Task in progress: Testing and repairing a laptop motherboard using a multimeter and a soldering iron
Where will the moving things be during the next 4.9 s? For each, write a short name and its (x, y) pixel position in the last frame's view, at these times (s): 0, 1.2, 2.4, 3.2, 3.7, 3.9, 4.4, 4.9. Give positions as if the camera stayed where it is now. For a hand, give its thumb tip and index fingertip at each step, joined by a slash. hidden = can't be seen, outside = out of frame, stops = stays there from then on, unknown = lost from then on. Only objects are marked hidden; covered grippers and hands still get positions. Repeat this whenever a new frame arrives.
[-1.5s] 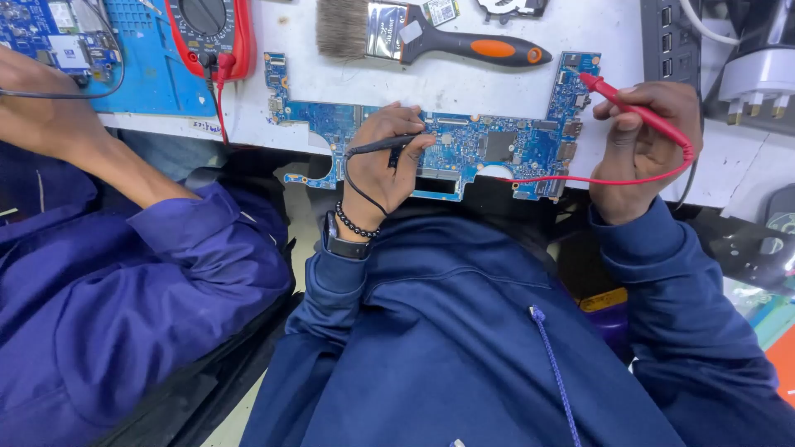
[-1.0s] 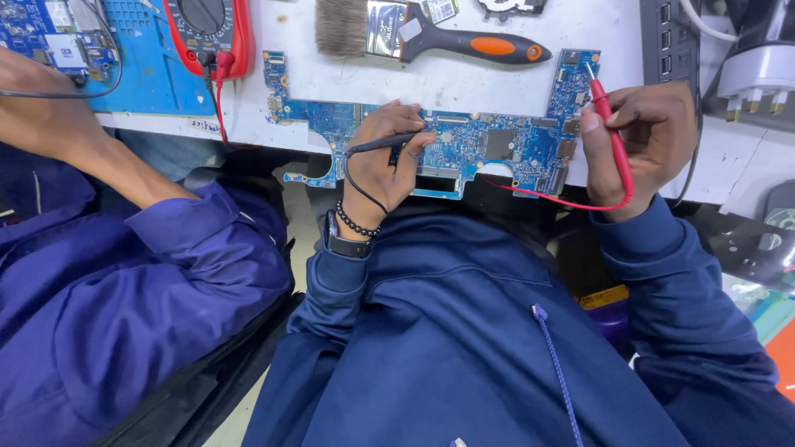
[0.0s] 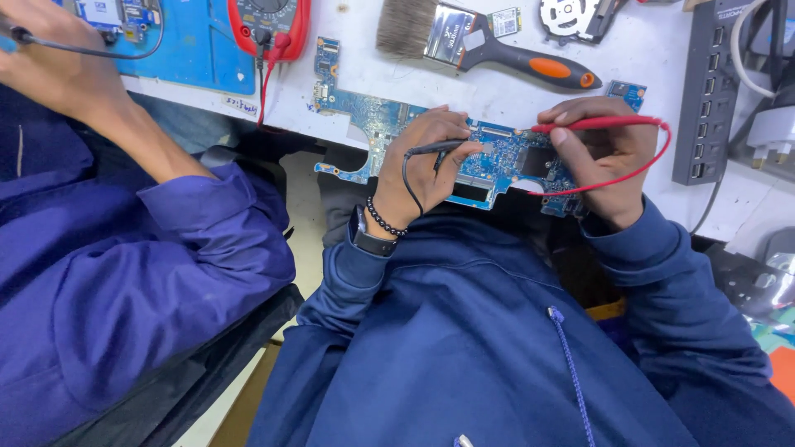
red multimeter probe: (589, 123) (573, 135) (552, 157) (551, 167) stops
left hand: (471, 144)/(482, 144) (478, 147)/(468, 136) stops
right hand: (555, 126)/(563, 119) (534, 134)/(542, 133) (520, 159)/(529, 152) (522, 173)/(526, 166) (524, 168)/(522, 165) stops

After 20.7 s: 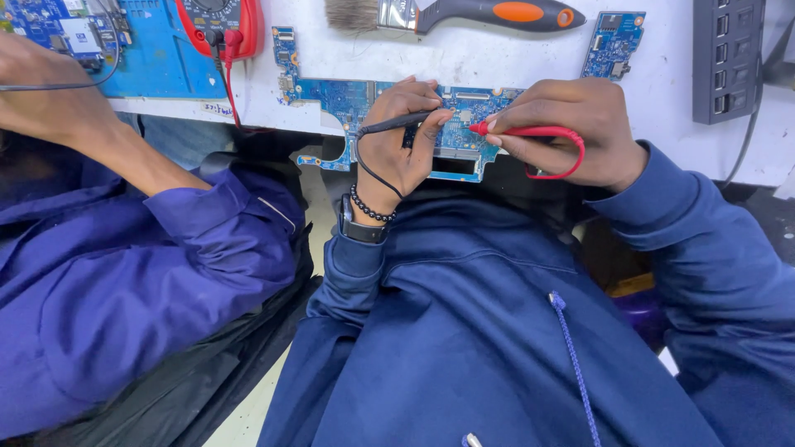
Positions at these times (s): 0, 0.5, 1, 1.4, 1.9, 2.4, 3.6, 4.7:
red multimeter probe: (522, 130) (522, 131) (522, 130) (521, 130) (522, 131) (523, 129) (538, 121) (548, 93)
black multimeter probe: (396, 122) (396, 122) (397, 122) (397, 121) (397, 122) (398, 121) (409, 113) (412, 114)
right hand: (490, 137)/(493, 128) (490, 138)/(492, 130) (489, 138)/(493, 129) (489, 139)/(493, 129) (490, 139)/(494, 130) (490, 140)/(492, 131) (503, 131)/(516, 117) (531, 95)/(529, 87)

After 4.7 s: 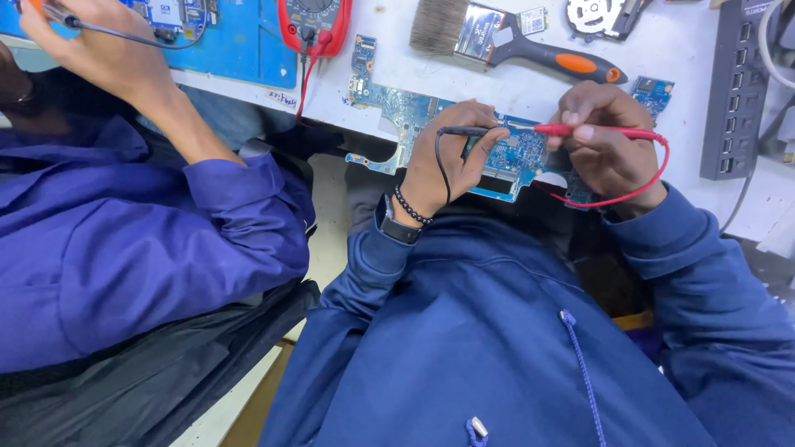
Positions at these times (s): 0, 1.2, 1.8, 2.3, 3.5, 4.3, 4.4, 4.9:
red multimeter probe: (591, 132) (565, 132) (563, 133) stops
right hand: (576, 131)/(576, 124) (527, 141)/(540, 132) (526, 141)/(538, 134) stops

